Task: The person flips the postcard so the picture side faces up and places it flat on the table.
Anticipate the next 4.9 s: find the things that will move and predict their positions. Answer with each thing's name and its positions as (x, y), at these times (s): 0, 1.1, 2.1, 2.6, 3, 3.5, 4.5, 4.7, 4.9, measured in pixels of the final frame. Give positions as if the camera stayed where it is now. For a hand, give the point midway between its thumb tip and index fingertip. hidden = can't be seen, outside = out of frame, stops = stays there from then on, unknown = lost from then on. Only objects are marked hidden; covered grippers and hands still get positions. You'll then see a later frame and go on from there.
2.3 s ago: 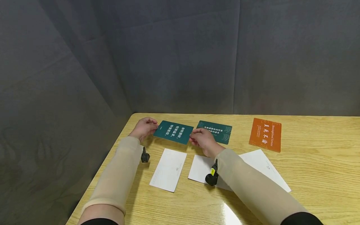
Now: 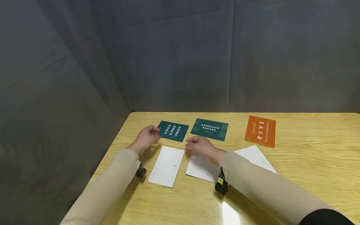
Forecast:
blue postcard with two large characters: (167, 166) (167, 166) (165, 164) (164, 164) (163, 164) (165, 159) (169, 157) (169, 155) (169, 151)
left hand: (161, 133) (159, 156) (158, 155) (157, 155) (156, 155) (158, 152) (160, 150) (159, 149) (159, 146)
right hand: (186, 142) (179, 167) (177, 164) (178, 163) (178, 162) (181, 157) (183, 155) stops

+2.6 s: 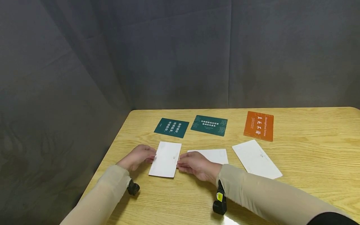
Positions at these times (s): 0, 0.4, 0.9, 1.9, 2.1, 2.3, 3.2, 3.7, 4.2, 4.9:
blue postcard with two large characters: (165, 159) (165, 159) (167, 155) (170, 153) (170, 151) (170, 147) (170, 142) (169, 146) (168, 148) (164, 154)
left hand: (159, 151) (158, 152) (159, 148) (161, 146) (161, 145) (160, 142) (159, 136) (160, 139) (159, 141) (155, 146)
right hand: (179, 158) (179, 157) (182, 153) (183, 151) (184, 150) (184, 148) (182, 145) (184, 145) (182, 148) (175, 154)

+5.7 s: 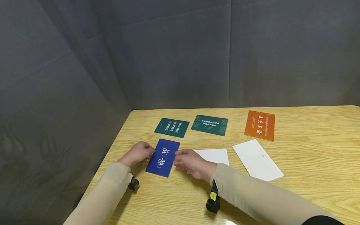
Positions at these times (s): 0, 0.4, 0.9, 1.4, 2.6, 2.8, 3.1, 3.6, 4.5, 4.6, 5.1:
blue postcard with four columns of text: (210, 157) (210, 157) (210, 157) (210, 157) (210, 160) (210, 158) (209, 157) (208, 155) (207, 149) (207, 149) (207, 153)
left hand: (156, 149) (165, 144) (178, 147) (184, 151) (187, 151) (186, 150) (186, 150) (186, 150) (185, 147) stops
right hand: (176, 156) (186, 151) (204, 149) (228, 152) (227, 153) (225, 153) (225, 154) (225, 153) (226, 148) stops

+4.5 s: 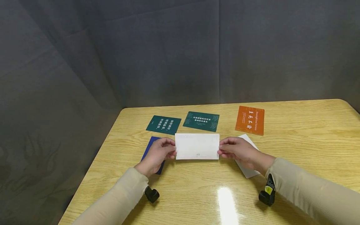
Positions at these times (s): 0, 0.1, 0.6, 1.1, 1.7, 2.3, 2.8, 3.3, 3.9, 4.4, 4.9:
blue postcard with four columns of text: (197, 146) (197, 146) (197, 150) (198, 150) (198, 152) (199, 156) stops
left hand: (177, 144) (177, 144) (177, 144) (178, 145) (178, 147) (180, 151) (180, 153) (180, 153) (195, 147) (215, 149) (231, 155)
right hand: (217, 144) (217, 144) (217, 144) (217, 143) (217, 146) (217, 149) (218, 149) (219, 149) (231, 142) (243, 140) (254, 139)

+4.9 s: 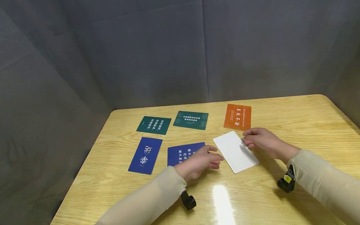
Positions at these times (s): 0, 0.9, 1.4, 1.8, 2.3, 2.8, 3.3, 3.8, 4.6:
red postcard with white back: (236, 151) (235, 152) (234, 152) (234, 152) (233, 150) (233, 150) (231, 148) (229, 142) (229, 135)
left hand: (219, 152) (221, 151) (222, 153) (221, 152) (218, 150) (217, 148) (216, 146) (215, 143) (213, 139)

